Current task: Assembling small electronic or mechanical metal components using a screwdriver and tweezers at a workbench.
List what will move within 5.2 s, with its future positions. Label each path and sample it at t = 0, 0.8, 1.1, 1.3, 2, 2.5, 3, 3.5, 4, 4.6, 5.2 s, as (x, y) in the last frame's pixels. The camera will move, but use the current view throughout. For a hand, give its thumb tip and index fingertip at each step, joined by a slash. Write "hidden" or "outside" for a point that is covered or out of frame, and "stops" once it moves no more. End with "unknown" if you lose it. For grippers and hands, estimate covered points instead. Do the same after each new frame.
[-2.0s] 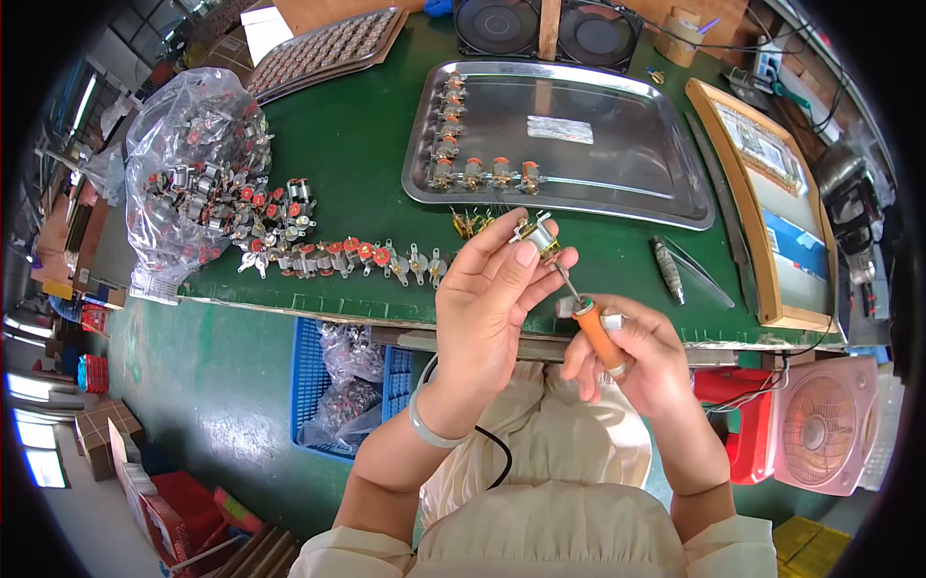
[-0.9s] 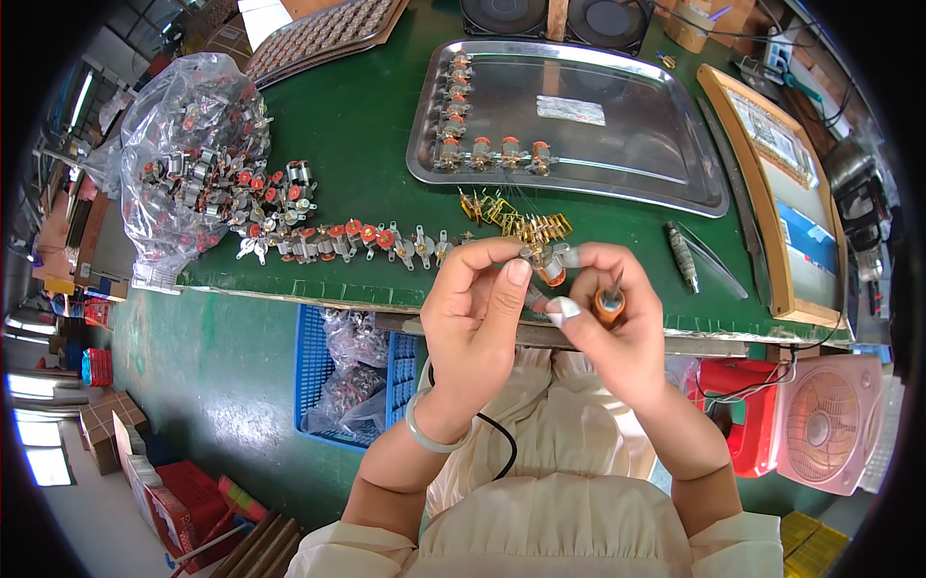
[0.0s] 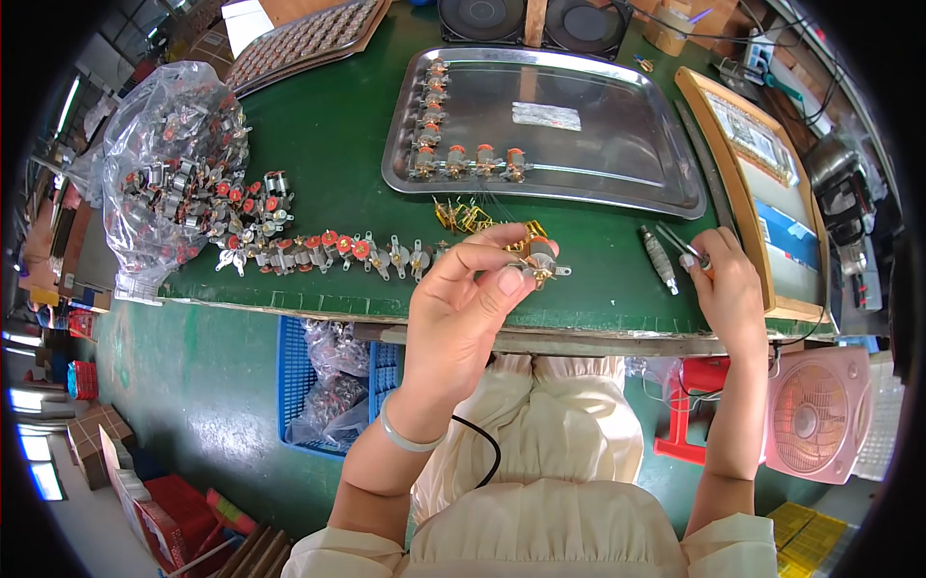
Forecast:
orange-handled screwdriver: (702, 262) (640, 334) (634, 349) (646, 346) (651, 293) (647, 335) (665, 285) (642, 294) (579, 179) (528, 250) (495, 265)
metal tweezers: (681, 246) (580, 297) (582, 302) (580, 315) (592, 268) stops
grey tape-wrapped driver tool: (658, 259) (658, 259) (658, 259) (658, 259) (647, 244) (606, 293) (596, 276) (619, 272) (638, 269) stops
small metal component with red cap: (540, 262) (532, 254) (537, 260) (540, 271) (539, 267) (541, 254) (536, 246) (568, 260) (545, 169) stops
small metal component with red cap: (441, 253) (441, 253) (441, 253) (441, 253) (441, 253) (441, 253) (441, 253) (441, 253) (441, 253) (441, 253) (441, 277)
left hand: (513, 273)/(517, 263) (535, 288)/(518, 269) (534, 288)/(516, 271) (530, 301)/(514, 274) (535, 293)/(519, 267) (548, 283)/(544, 271) (540, 274)/(533, 260) (568, 290)/(548, 257) (417, 258)/(363, 212) (416, 278)/(414, 247) (417, 274)/(414, 236)
right hand: (700, 262)/(703, 247) (590, 326)/(594, 304) (591, 321)/(597, 297) (588, 341)/(594, 311) (632, 288)/(644, 259) (616, 309)/(628, 279) (610, 285)/(611, 281) (611, 292)/(604, 261) (582, 182)/(573, 166) (494, 261)/(483, 214) (476, 310)/(471, 265)

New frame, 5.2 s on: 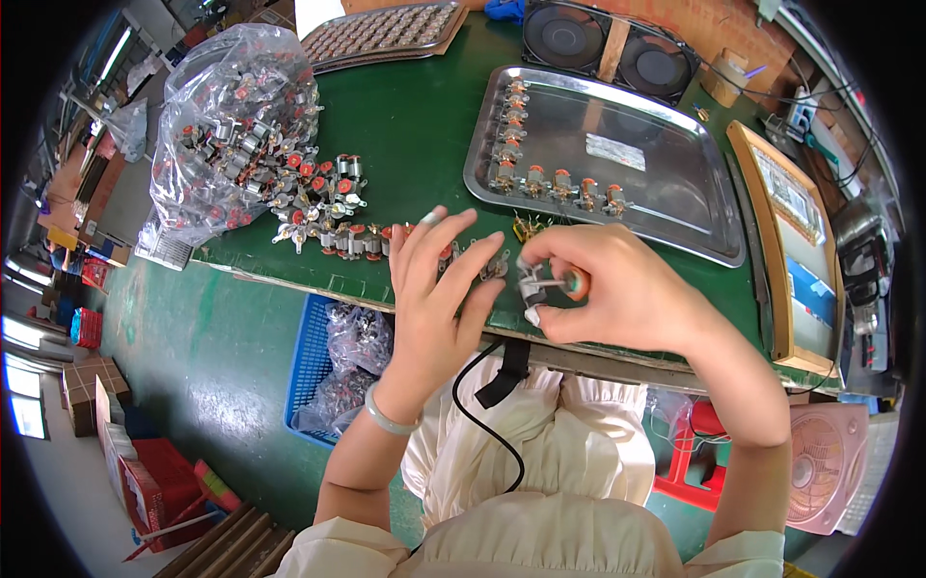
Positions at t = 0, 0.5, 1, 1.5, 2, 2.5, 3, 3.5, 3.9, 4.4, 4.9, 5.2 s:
orange-handled screwdriver: (573, 283) (609, 271) (618, 292) (705, 299) (692, 369) (689, 341) (693, 327) (697, 314) (687, 302) (653, 286) (681, 270) (679, 277)
grey tape-wrapped driver tool: (686, 306) (686, 306) (686, 306) (686, 306) (659, 335) (647, 315) (639, 310) (671, 296) (670, 285) hidden hidden hidden
small metal component with red cap: (531, 286) (534, 270) (553, 273) (535, 268) (611, 288) (613, 260) (605, 262) (543, 235) (532, 243) (550, 260) (611, 281) (611, 283)
left hand: (493, 280)/(500, 243) (532, 292)/(532, 248) (534, 285)/(538, 261) (520, 268)/(519, 248) (591, 284)/(593, 268) (588, 267)/(587, 249) (580, 274)/(583, 252) (523, 244)/(525, 231) (512, 243)/(516, 237) (533, 259)/(531, 245) (601, 277)/(597, 261) (603, 274)/(596, 259)
right hand: (551, 322)/(549, 280) (555, 272)/(559, 242) (579, 304)/(585, 277) (691, 305)/(709, 285) (659, 353)/(676, 321) (637, 335)/(654, 307) (657, 325)/(653, 317) (676, 310)/(695, 298) (669, 305)/(686, 278) (634, 277)/(622, 224) (640, 282)/(632, 227) (636, 286)/(631, 232)

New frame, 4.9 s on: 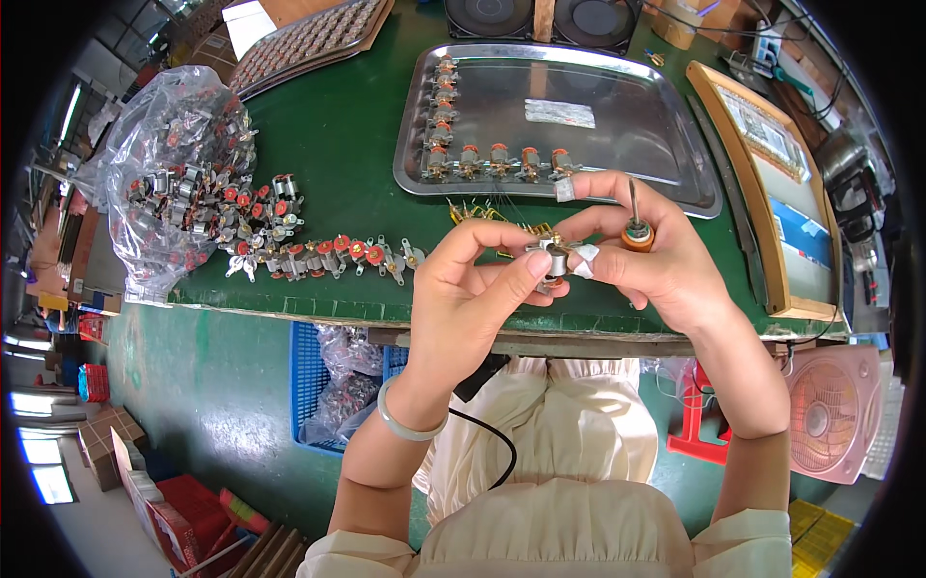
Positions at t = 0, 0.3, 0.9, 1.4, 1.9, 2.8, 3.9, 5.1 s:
orange-handled screwdriver: (637, 234) (635, 243) (603, 310) (589, 303) (585, 297) (606, 299) (583, 317) (590, 318)
small metal component with red cap: (553, 260) (552, 263) (526, 240) (506, 224) (506, 231) (515, 237) (500, 245) (514, 248)
small brass bracket: (551, 246) (557, 251) (536, 254) (518, 240) (518, 244) (530, 250) (513, 260) (513, 269)
left hand: (540, 259)/(535, 240) (539, 256)/(534, 239) (511, 251)/(502, 212) (490, 237)/(484, 193) (489, 242)/(480, 199) (499, 258)/(478, 203) (485, 265)/(471, 212) (497, 265)/(484, 212)
right hand: (587, 256)/(573, 194) (581, 263)/(573, 201) (606, 326)/(606, 279) (609, 298)/(570, 281) (616, 286)/(571, 280) (618, 303)/(606, 266) (604, 300)/(573, 330) (614, 279)/(582, 322)

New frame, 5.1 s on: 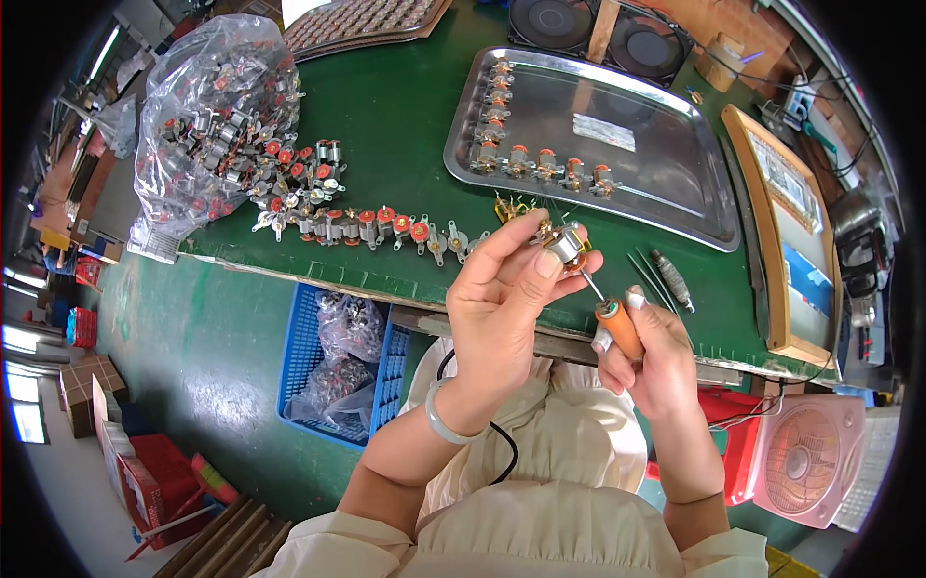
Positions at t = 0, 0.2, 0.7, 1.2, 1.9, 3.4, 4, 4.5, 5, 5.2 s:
orange-handled screwdriver: (616, 325) (627, 313) (680, 243) (662, 234) (658, 227) (702, 272) (699, 288) (702, 299) (708, 305) (671, 333)
small metal component with red cap: (564, 246) (559, 240) (595, 289) (597, 296) (597, 292) (591, 274) (611, 290) stops
small brass bracket: (573, 262) (569, 255) hidden hidden hidden hidden (603, 294) stops
left hand: (548, 258)/(540, 208) (542, 251)/(537, 207) (580, 308)/(594, 268) (582, 313)/(597, 277) (588, 309)/(599, 273) (579, 279)/(590, 245) (589, 267)/(610, 248) stops
right hand: (645, 291)/(607, 328) (646, 307)/(639, 295) (678, 252)/(706, 170) (654, 234)/(671, 173) (657, 221)/(665, 164) (680, 257)/(690, 246) (666, 273)/(654, 263) (664, 281)/(654, 267) (673, 291)/(663, 277) (624, 325)/(636, 287)

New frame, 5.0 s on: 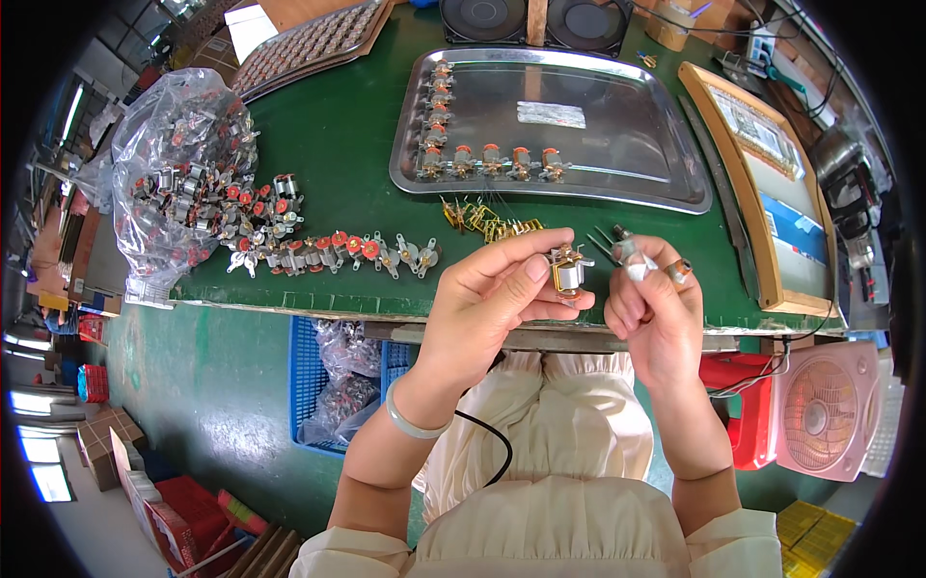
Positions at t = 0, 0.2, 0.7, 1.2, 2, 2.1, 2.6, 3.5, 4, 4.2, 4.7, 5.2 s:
orange-handled screwdriver: (676, 273) (640, 309) (618, 300) (623, 302) (629, 268) (634, 264) (641, 313) (648, 294) (605, 307) (623, 294) (667, 309) (676, 256)
metal tweezers: (605, 246) (605, 246) (605, 246) (605, 246) (605, 246) (608, 249) (612, 270) (586, 283) stops
grey tape-wrapped driver tool: (625, 238) (625, 238) (625, 238) (625, 238) (625, 238) (625, 238) (625, 238) (625, 238) (625, 238) (625, 238) (624, 271) (613, 274)
small metal component with red cap: (569, 272) (569, 269) (561, 253) (565, 252) (555, 246) (555, 245) (560, 245) (555, 253) (551, 245) (546, 238) (550, 236) (554, 237)
small brass bracket: (558, 277) (560, 275) (554, 250) (558, 249) (549, 252) (549, 250) (559, 250) (546, 251) hidden hidden hidden hidden
left hand: (538, 257)/(561, 231) (538, 255)/(557, 230) (540, 263)/(533, 240) (540, 261)/(533, 238) (530, 249)/(538, 236) (533, 249)/(539, 236) (550, 256)/(548, 242) (553, 286)/(536, 253) (550, 272)/(538, 228) (549, 267)/(546, 211) (561, 266)/(541, 242) (561, 260)/(550, 251)
right hand: (634, 265)/(623, 252) (587, 309)/(595, 267) (570, 285)/(571, 259) (570, 286)/(587, 260) (631, 270)/(643, 245) (631, 268)/(643, 242) (613, 288)/(618, 263) (590, 298)/(600, 290) (602, 303)/(606, 283) (621, 288)/(625, 261) (627, 290)/(643, 254) (626, 271)/(624, 288)

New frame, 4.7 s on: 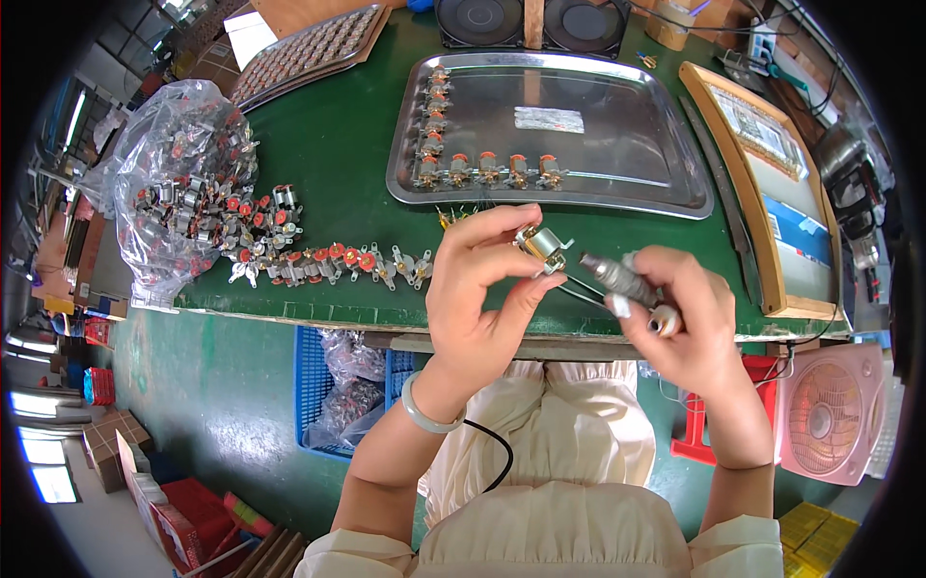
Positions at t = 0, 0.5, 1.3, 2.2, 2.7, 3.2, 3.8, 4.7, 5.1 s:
orange-handled screwdriver: (664, 319) (674, 265) (621, 194) (461, 279) (461, 243) (503, 255) (545, 301) (704, 336) (703, 355)
small metal component with red cap: (544, 246) (549, 247) (588, 176) (580, 170) stops
small metal component with red cap: (422, 269) (422, 269) (422, 269) (420, 271) (422, 262) (425, 251) (502, 248) (495, 393) (455, 415)
left hand: (555, 277)/(533, 254) (556, 270)/(543, 262) (568, 286)/(459, 175) (408, 294)/(411, 251) (421, 307)/(418, 260) (437, 272)/(423, 231) (499, 277)/(499, 233) (492, 411)/(468, 364) (431, 415)/(429, 380)
right hand: (624, 299)/(640, 263) (622, 281)/(621, 298) (627, 200)/(623, 189) (448, 293)/(468, 264) (436, 294)/(458, 273) (468, 271)/(447, 226) (550, 291)/(536, 234) (675, 367)/(666, 343) (670, 375)/(667, 354)

